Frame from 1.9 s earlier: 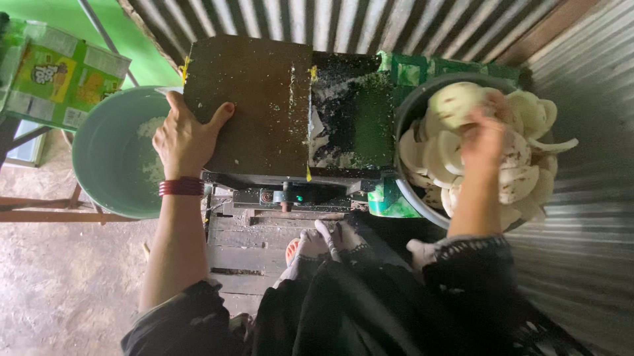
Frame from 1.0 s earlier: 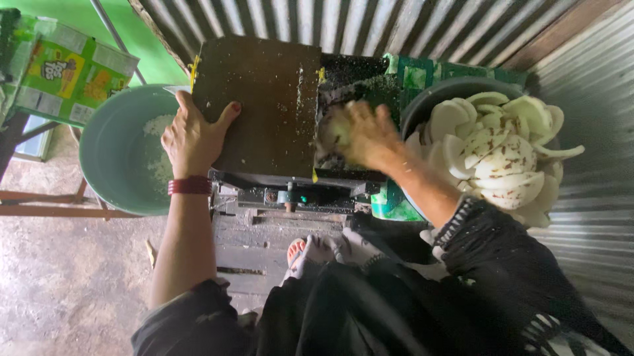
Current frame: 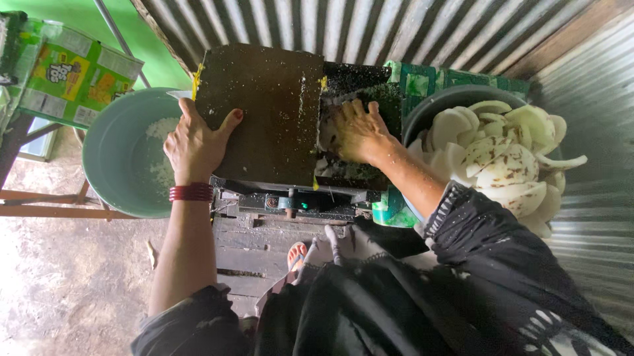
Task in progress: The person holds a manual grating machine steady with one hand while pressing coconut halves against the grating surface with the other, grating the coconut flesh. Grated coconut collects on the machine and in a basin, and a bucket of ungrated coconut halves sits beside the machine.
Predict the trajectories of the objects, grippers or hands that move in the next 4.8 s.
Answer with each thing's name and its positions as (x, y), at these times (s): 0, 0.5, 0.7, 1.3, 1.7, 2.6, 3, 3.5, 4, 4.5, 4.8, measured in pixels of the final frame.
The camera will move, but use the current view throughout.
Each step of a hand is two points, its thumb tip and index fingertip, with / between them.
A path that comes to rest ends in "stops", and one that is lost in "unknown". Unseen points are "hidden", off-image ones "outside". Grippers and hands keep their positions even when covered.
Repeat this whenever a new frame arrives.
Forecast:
white peeled coconut piece: (334, 133) (333, 135) (333, 132) (332, 142) (336, 135) (333, 143) (333, 141) (330, 143) (328, 145) hidden hidden
right hand: (339, 148)/(333, 109) (328, 143)/(326, 122) (341, 150)/(337, 109) (338, 151)/(334, 128) (355, 141)/(362, 141) (344, 147)/(345, 141) (348, 148)/(346, 137) (349, 143)/(344, 141) (346, 149)/(342, 148) (332, 149)/(331, 151) (413, 108)/(409, 94)

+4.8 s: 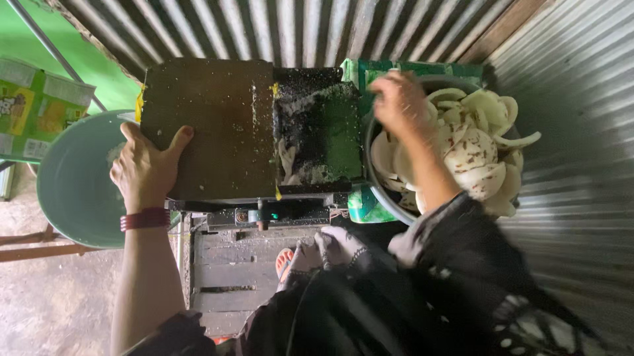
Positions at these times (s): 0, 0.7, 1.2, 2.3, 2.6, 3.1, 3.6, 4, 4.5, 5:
curved white coconut piece: (398, 114) (376, 102) (312, 131) (306, 134) (304, 138) stops
right hand: (374, 103)/(368, 90) (400, 99)/(394, 82) (336, 151)/(321, 141) (329, 135)/(324, 127) (323, 137)/(324, 131) (314, 146)/(317, 137) (319, 138)/(321, 132) (316, 139)/(319, 137) (316, 140)/(321, 130) (312, 144)/(316, 142)

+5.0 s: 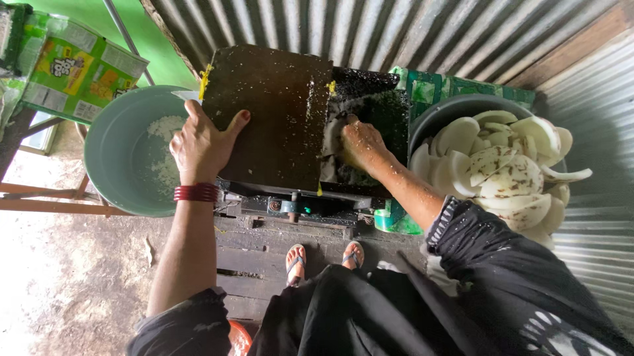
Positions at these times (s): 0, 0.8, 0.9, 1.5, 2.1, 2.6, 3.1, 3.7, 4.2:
right hand: (347, 146)/(351, 144) (358, 144)/(360, 142) (366, 139)/(366, 139) (346, 147)/(346, 145) (352, 141)/(350, 133) (349, 144)/(349, 143) (344, 144)/(344, 142) (351, 149)/(352, 149) (337, 150)/(339, 151)

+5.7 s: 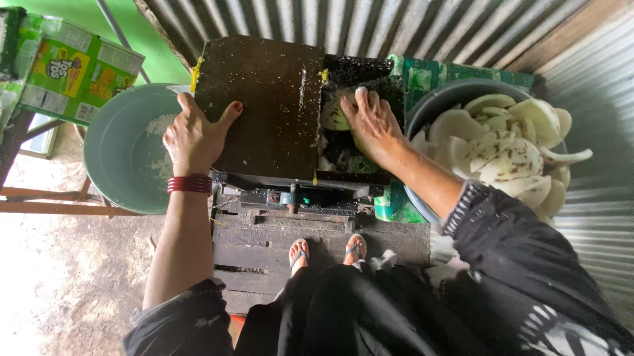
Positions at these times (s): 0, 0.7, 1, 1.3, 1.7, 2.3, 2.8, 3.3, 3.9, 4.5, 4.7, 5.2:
white peeled coconut piece: (340, 113) (334, 122) (334, 121) (336, 126) (334, 133) (334, 126) (331, 134) (332, 132) (333, 138) (335, 129) (334, 130) (331, 134)
right hand: (365, 120)/(343, 92) (351, 133)/(332, 99) (344, 136)/(335, 106) (336, 147)/(336, 110) (331, 148)/(330, 118) (361, 134)/(364, 133) (346, 137)/(346, 133) (346, 143)/(352, 127) (343, 149)/(348, 140) (355, 128)/(357, 124) (349, 132)/(356, 127) (342, 136)/(348, 133)

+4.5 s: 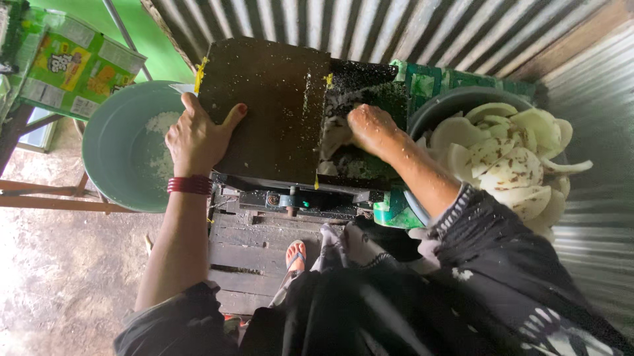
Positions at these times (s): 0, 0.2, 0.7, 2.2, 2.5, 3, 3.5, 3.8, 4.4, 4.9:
white coconut wedge: (457, 133) (457, 133) (457, 133) (457, 133) (457, 133) (461, 117) (466, 101) (379, 106) (340, 127) (339, 130)
right hand: (356, 132)/(359, 128) (351, 135)/(358, 130) (343, 140)/(349, 137) (350, 147)/(347, 146) (337, 147)/(338, 144) (438, 103)/(442, 103) (486, 97)/(491, 79) (405, 96)/(388, 81) (353, 130)/(336, 102) (354, 131)/(335, 103)

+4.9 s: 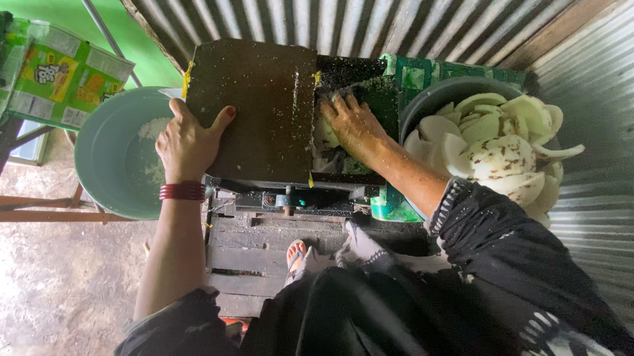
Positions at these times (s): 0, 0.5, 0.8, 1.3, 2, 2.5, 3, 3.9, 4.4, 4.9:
white coconut wedge: (331, 127) (329, 118) (327, 127) (329, 122) (327, 126) (356, 104) (327, 128) (327, 130) (328, 129) (323, 132)
right hand: (346, 127)/(326, 100) (343, 114)/(327, 95) (344, 128)/(328, 101) (327, 147)/(325, 97) (325, 141)/(325, 101) (356, 114)/(358, 82) (326, 149)/(324, 102) (336, 143)/(328, 109) (338, 150)/(331, 108) (339, 141)/(338, 134)

